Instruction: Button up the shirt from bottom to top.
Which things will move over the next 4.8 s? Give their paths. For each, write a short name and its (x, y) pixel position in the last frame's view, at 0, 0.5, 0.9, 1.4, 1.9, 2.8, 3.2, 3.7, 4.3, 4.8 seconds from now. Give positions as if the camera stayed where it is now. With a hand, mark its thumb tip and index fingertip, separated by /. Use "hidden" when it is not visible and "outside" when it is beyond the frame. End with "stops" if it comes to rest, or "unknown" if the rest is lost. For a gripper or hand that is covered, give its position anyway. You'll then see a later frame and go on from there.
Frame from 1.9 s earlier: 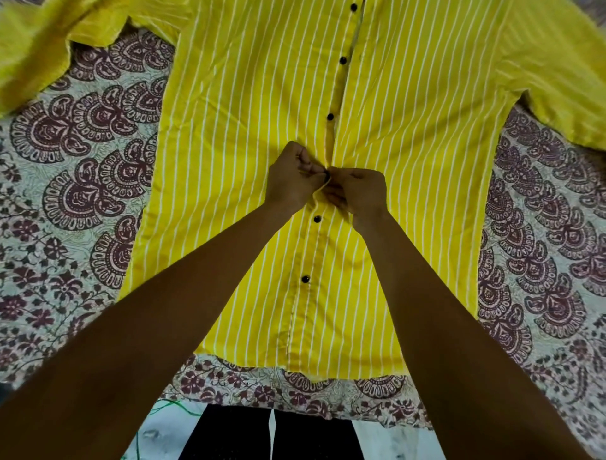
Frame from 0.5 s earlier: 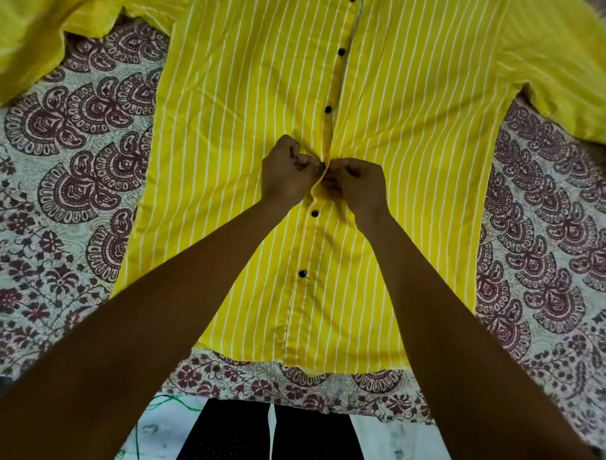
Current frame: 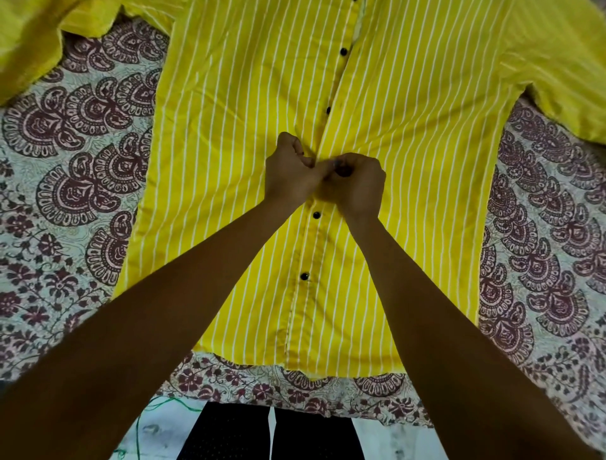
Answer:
left hand: (334, 158)/(300, 154) (322, 165)/(310, 155) (321, 167)/(305, 157) (315, 161)/(303, 153) (330, 152)/(301, 146) (235, 171)/(209, 140) (164, 153)/(156, 138) (287, 318)/(306, 269) (306, 253)/(315, 238) (325, 104)/(329, 102)
right hand: (327, 169)/(326, 168) (326, 154)/(323, 175) (336, 169)/(334, 174) (333, 172)/(327, 168) (327, 167)/(326, 170) (371, 177)/(393, 154) (406, 206)/(445, 180) (321, 294)/(330, 239) (342, 159)/(343, 161) (342, 107)/(341, 111)

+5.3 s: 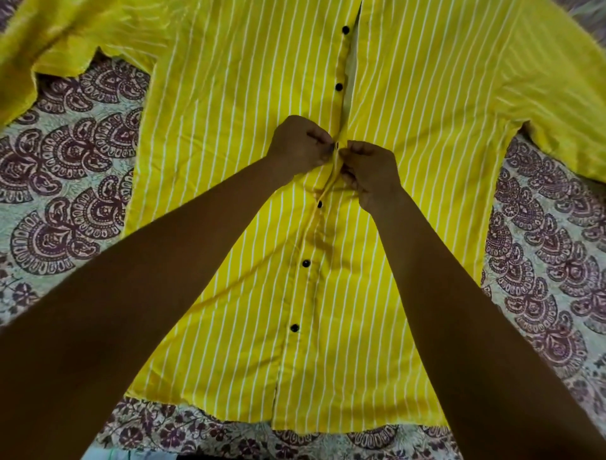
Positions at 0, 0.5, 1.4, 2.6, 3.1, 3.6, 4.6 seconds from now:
left hand: (328, 152)/(328, 148) (321, 153)/(326, 146) (323, 147)/(315, 137) (298, 94)/(301, 65) (343, 90)/(340, 84) (342, 86)/(341, 84) (343, 81)/(340, 79)
right hand: (341, 155)/(343, 150) (342, 153)/(336, 147) (322, 153)/(328, 150) (334, 86)/(346, 84) (355, 98)/(351, 93) (352, 98)/(349, 94) (345, 94)/(344, 90)

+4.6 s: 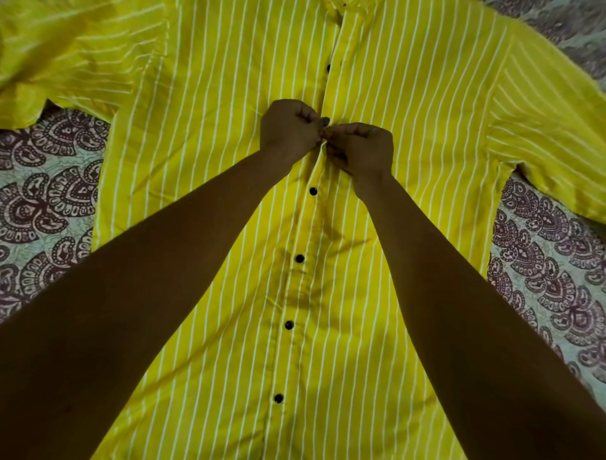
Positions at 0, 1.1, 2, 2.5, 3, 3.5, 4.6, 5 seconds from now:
left hand: (325, 123)/(321, 124) (312, 138)/(308, 120) (307, 144)/(327, 118) (304, 67)/(313, 57) (332, 71)/(331, 62) (332, 69)/(343, 63) (332, 72)/(332, 53) (322, 80)/(323, 56)
right hand: (327, 137)/(325, 135) (332, 129)/(329, 146) (333, 133)/(341, 131) (331, 61)/(340, 61) (347, 68)/(342, 72) (353, 75)/(351, 64) (352, 68)/(343, 62) (345, 69)/(340, 68)

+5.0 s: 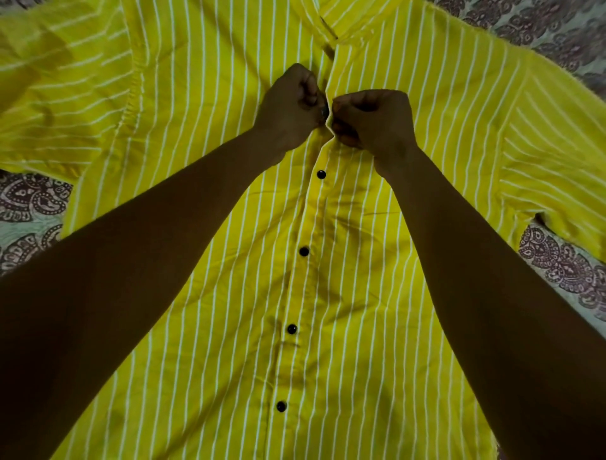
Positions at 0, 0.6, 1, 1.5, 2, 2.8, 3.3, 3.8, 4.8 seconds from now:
left hand: (313, 120)/(313, 98) (332, 99)/(308, 91) (319, 106)/(306, 93) (313, 102)/(312, 81) (311, 27)/(327, 25) (344, 40)/(348, 45) (332, 46)/(347, 35) (333, 59)/(342, 36) (333, 45)/(331, 23)
right hand: (339, 109)/(333, 110) (324, 112)/(326, 114) (322, 116)/(326, 115) (329, 103)/(340, 112) (312, 43)/(347, 37) (360, 49)/(365, 42) (355, 43)/(351, 43) (343, 48)/(347, 55) (368, 32)/(366, 36)

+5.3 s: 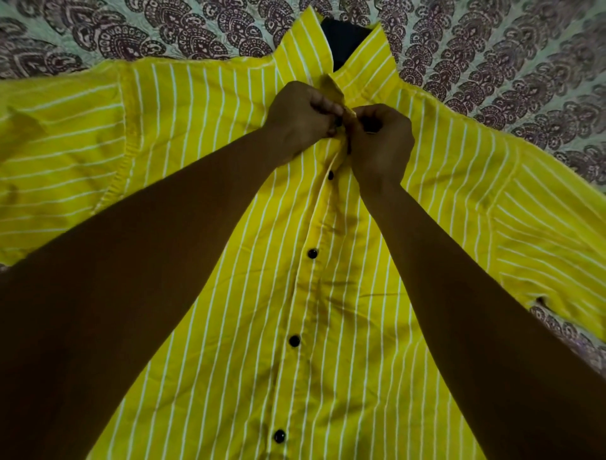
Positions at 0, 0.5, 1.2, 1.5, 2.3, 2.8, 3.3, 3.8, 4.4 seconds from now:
left hand: (331, 128)/(338, 118) (332, 126)/(324, 98) (327, 126)/(311, 97) (321, 120)/(315, 95) (332, 120)/(342, 75) (339, 109)/(336, 108) (339, 110)/(336, 101) (334, 119)/(329, 117) (332, 109)/(338, 99)
right hand: (347, 111)/(346, 117) (345, 119)/(343, 116) (337, 122)/(338, 119) (339, 121)/(340, 113) (342, 127)/(337, 117) (341, 115)/(359, 101) (342, 117)/(372, 102) (352, 117)/(367, 109) (348, 107)/(352, 97)

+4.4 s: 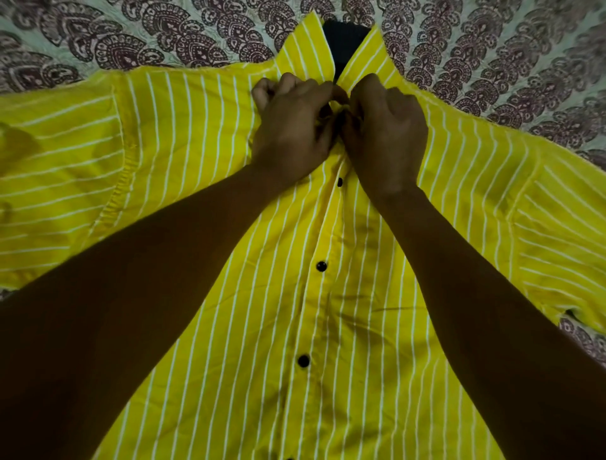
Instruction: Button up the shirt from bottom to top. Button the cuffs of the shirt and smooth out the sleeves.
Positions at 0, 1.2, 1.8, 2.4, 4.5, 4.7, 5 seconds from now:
yellow striped shirt: (301, 376) (300, 373) (299, 373) (299, 373) (291, 364) (319, 380) (349, 388)
left hand: (338, 113)/(343, 102) (345, 82)/(350, 73) (322, 116)/(319, 77) (428, 217)/(408, 138) unknown
right hand: (354, 111)/(359, 100) (326, 150)/(328, 124) (306, 190)/(330, 136) (390, 302)/(429, 203) outside outside outside

